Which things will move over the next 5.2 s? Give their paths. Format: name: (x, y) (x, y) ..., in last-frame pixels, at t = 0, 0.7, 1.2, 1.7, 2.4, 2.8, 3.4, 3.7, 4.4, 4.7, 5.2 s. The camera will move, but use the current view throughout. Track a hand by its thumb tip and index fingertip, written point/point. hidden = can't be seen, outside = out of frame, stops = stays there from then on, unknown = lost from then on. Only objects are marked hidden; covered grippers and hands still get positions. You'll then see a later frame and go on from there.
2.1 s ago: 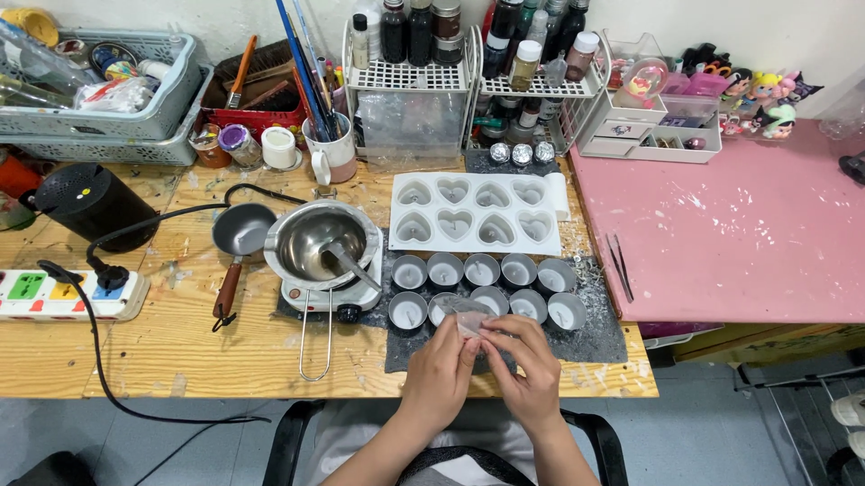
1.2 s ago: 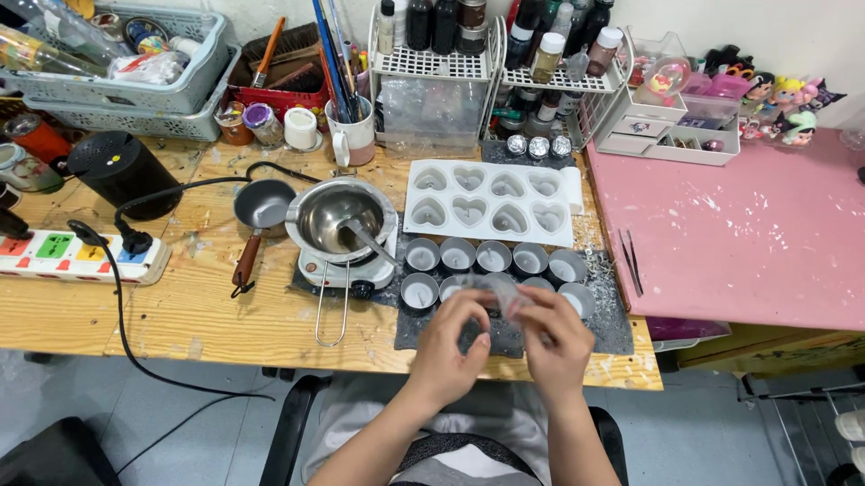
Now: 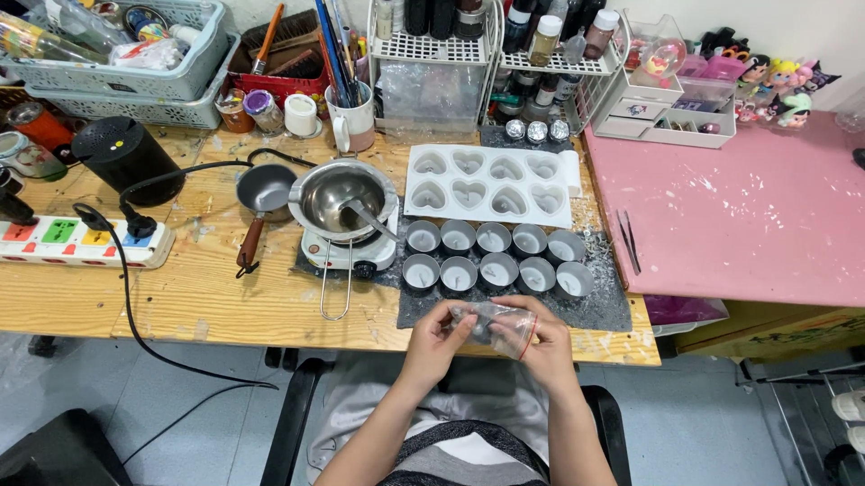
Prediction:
clear zip bag with red seal: (492, 328) (447, 324) (450, 327) (450, 327) stops
larger black bow charm: hidden (512, 265) (499, 269) (498, 267) (490, 270) (496, 268) stops
left hand: (473, 320)/(475, 312) (418, 305)/(426, 303) (422, 306)/(431, 309) (422, 307)/(431, 310) (423, 308)/(431, 310) (423, 308)/(432, 310) (423, 307)/(432, 310) (425, 307)/(432, 309) (429, 302)/(438, 304) stops
right hand: (495, 331)/(494, 320) (513, 266)/(520, 261) (505, 267)/(512, 268) (506, 269)/(516, 284) (489, 272)/(494, 268) (503, 276)/(502, 270) (506, 270)/(505, 262) (504, 267)/(502, 257) (497, 237)/(501, 236) (486, 233)/(495, 232) (489, 234)/(494, 236)

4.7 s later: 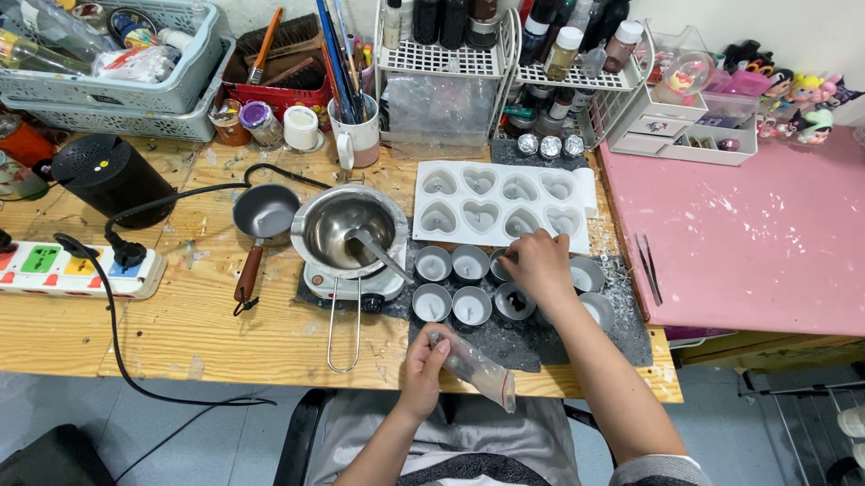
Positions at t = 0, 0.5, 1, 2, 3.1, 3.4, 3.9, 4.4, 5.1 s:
right hand: (503, 263)/(512, 262) (506, 264)/(512, 266) (513, 271)/(508, 261) (521, 270)/(515, 263) (517, 274)/(518, 269) (521, 268)/(520, 263) (475, 274)/(476, 268) (481, 259)/(481, 252) (511, 276)/(513, 271)

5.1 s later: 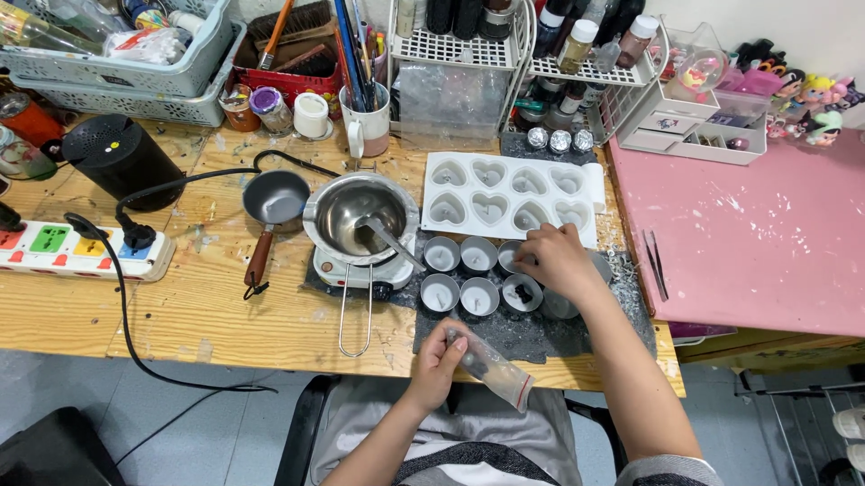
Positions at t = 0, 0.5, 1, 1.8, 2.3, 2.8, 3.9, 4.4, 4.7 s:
clear zip bag with red seal: (491, 367) (494, 373) (497, 379) (497, 381) (498, 380) (499, 378) (505, 372) (507, 360) (507, 360)
left hand: (463, 342)/(469, 340) (467, 346)/(472, 345) (471, 351)/(477, 351) (471, 350)/(476, 349) (472, 350)/(477, 351) (473, 349)/(478, 348) (480, 340)/(484, 338) (487, 326)/(492, 330) (486, 326)/(492, 330)
right hand: (518, 269)/(520, 264) (516, 263)/(520, 254) (453, 307)/(450, 297) (448, 293)/(445, 291) (466, 281)/(459, 272) (486, 309)/(488, 300) (587, 268)/(585, 258) (583, 308)/(582, 298) (574, 305)/(575, 301)

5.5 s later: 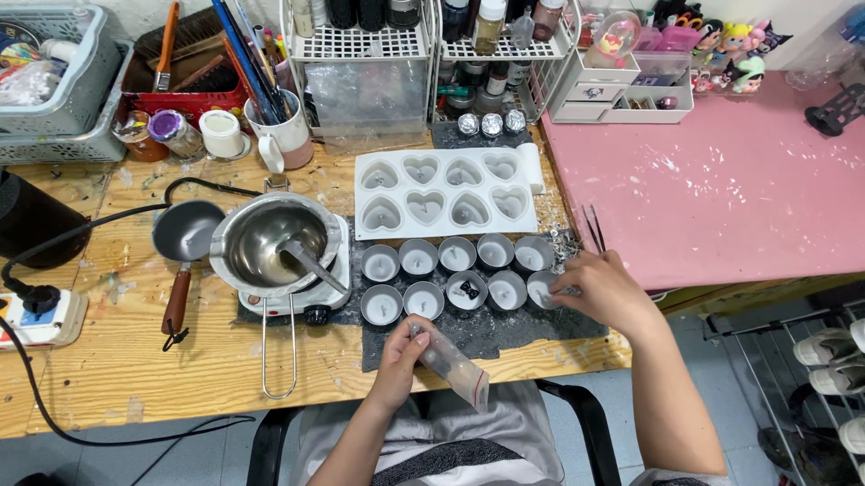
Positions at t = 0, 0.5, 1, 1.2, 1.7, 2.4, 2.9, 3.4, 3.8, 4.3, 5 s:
clear zip bag with red seal: (451, 366) (451, 366) (451, 365) (450, 366) (451, 365) (452, 367) (444, 336) (442, 343) (449, 347) (449, 356) (436, 353)
left hand: (425, 336)/(433, 337) (425, 335)/(432, 338) (424, 335)/(433, 337) (424, 335)/(431, 337) (424, 334)/(432, 336) (423, 336)/(432, 338) (410, 323)/(423, 322) (414, 329)/(426, 324) (412, 331)/(426, 330) (414, 336)/(425, 333) (395, 328)/(412, 329)
right hand: (555, 306)/(553, 292) (550, 296)/(549, 289) (545, 260)/(544, 250) (539, 257)/(540, 252) (542, 256)/(541, 249) (511, 295)/(509, 288) (499, 326)/(503, 315) (453, 362)/(441, 343) (455, 362)/(450, 354) (447, 380)/(444, 361) (562, 267)/(568, 255)

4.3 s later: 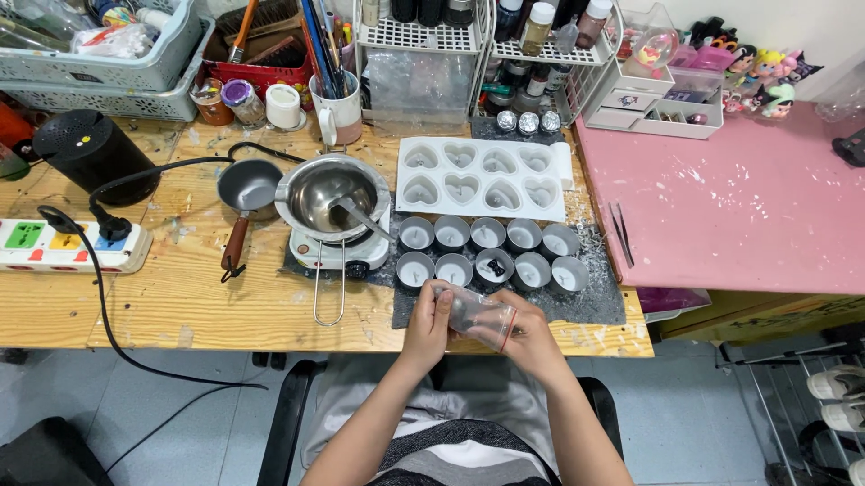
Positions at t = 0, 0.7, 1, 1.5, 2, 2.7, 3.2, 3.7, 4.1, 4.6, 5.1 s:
clear zip bag with red seal: (477, 315) (463, 315) (464, 317) (465, 318) (465, 319) (465, 318) (475, 289) (481, 298) (489, 302) (475, 292) (475, 297)
smaller black bow charm: hidden (579, 241) (569, 246) (546, 263) (538, 263) stops
left hand: (447, 292)/(456, 295) (428, 287)/(443, 292) (429, 287)/(443, 292) (432, 286)/(445, 292) (431, 286)/(445, 293) (432, 287)/(445, 294) (452, 297)/(448, 280) (472, 314)/(464, 288) (473, 317)/(466, 291) (465, 307)/(455, 286) (457, 303)/(448, 282)
right hand: (474, 334)/(474, 317) (590, 247)/(596, 237) (577, 248)/(578, 239) (549, 264)/(551, 256) (543, 266)/(544, 259) (542, 273)/(542, 269) (518, 298)/(510, 279) (484, 306)/(481, 292) (497, 312)/(492, 294) (517, 302)/(513, 287) (589, 267)/(590, 258)

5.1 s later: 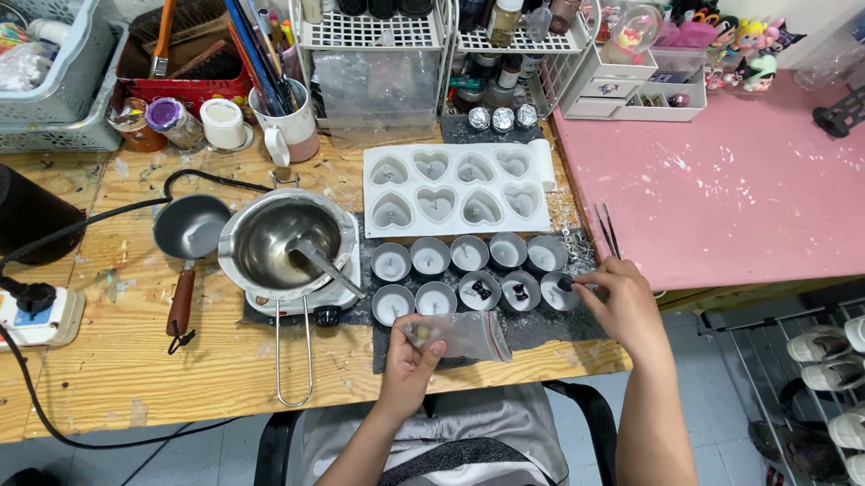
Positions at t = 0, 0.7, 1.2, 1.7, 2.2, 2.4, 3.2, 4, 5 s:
clear zip bag with red seal: (458, 335) (459, 335) (459, 335) (459, 335) (463, 338) (463, 338) (471, 349) (452, 362) (454, 360)
left hand: (440, 345)/(428, 319) (440, 343)/(428, 320) (441, 343)/(428, 320) (440, 342)/(429, 320) (438, 340)/(443, 314) (443, 341)/(444, 313) (455, 353)/(454, 325) (414, 358)/(429, 336) (416, 357)/(430, 333)
right hand: (578, 290)/(579, 279) (565, 289)/(571, 283) (561, 290)/(566, 279) (559, 288)/(564, 278) (505, 347)/(496, 331) (488, 352)/(471, 334) (469, 365)/(464, 343) (478, 261)/(477, 255) (476, 255)/(469, 248)

